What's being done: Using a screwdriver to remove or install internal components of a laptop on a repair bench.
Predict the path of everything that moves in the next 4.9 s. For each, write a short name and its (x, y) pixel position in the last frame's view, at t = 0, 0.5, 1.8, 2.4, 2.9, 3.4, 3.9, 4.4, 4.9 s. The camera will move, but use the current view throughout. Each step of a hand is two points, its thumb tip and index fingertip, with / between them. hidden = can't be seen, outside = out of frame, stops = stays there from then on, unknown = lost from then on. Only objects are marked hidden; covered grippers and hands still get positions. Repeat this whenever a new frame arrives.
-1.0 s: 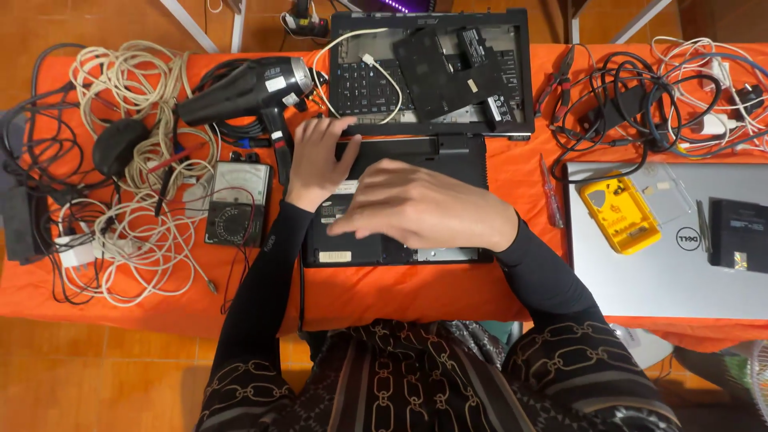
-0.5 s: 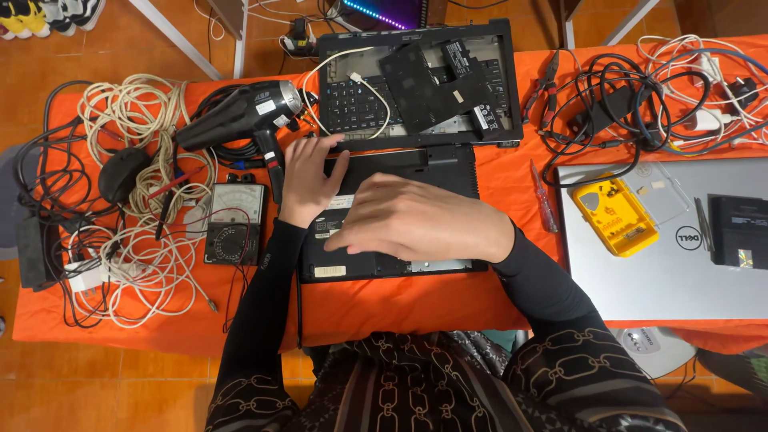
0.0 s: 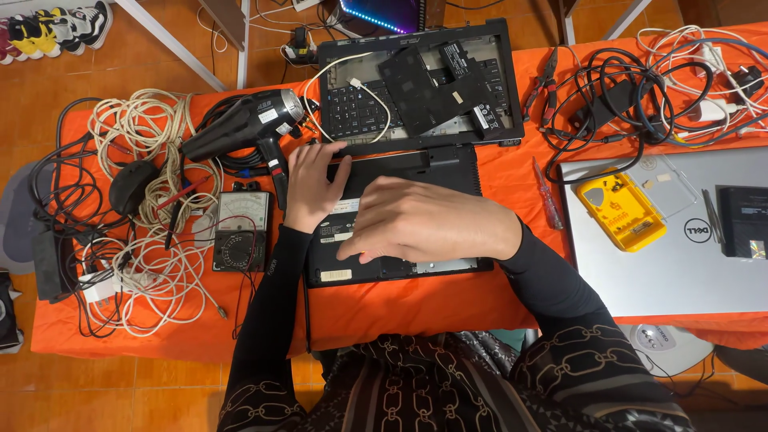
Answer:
left hand: (348, 160)/(344, 143) (348, 161)/(344, 145) (344, 164)/(339, 154) (342, 166)/(337, 165) (345, 167)/(340, 157) stops
right hand: (363, 271)/(344, 257) (361, 257)/(332, 245) (379, 236)/(371, 214) (377, 237)/(371, 216) (372, 238)/(364, 221) (372, 245)/(366, 223) (367, 246)/(370, 225) (374, 247)/(369, 232) (369, 252)/(366, 225)

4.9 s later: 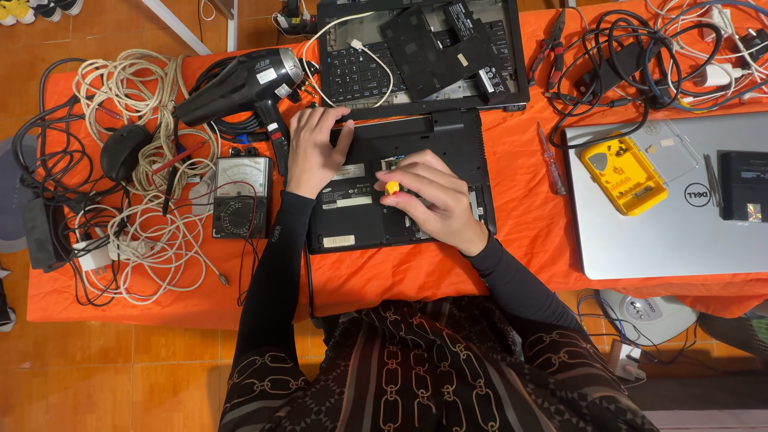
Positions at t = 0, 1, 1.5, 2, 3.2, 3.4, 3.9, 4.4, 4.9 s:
right hand: (383, 203)/(379, 174) (380, 205)/(376, 177) (380, 201)/(379, 177) (378, 208)/(374, 186) (378, 204)/(371, 183) (380, 199)/(369, 176) (381, 200)/(370, 180) (377, 207)/(370, 189) (383, 204)/(378, 186)

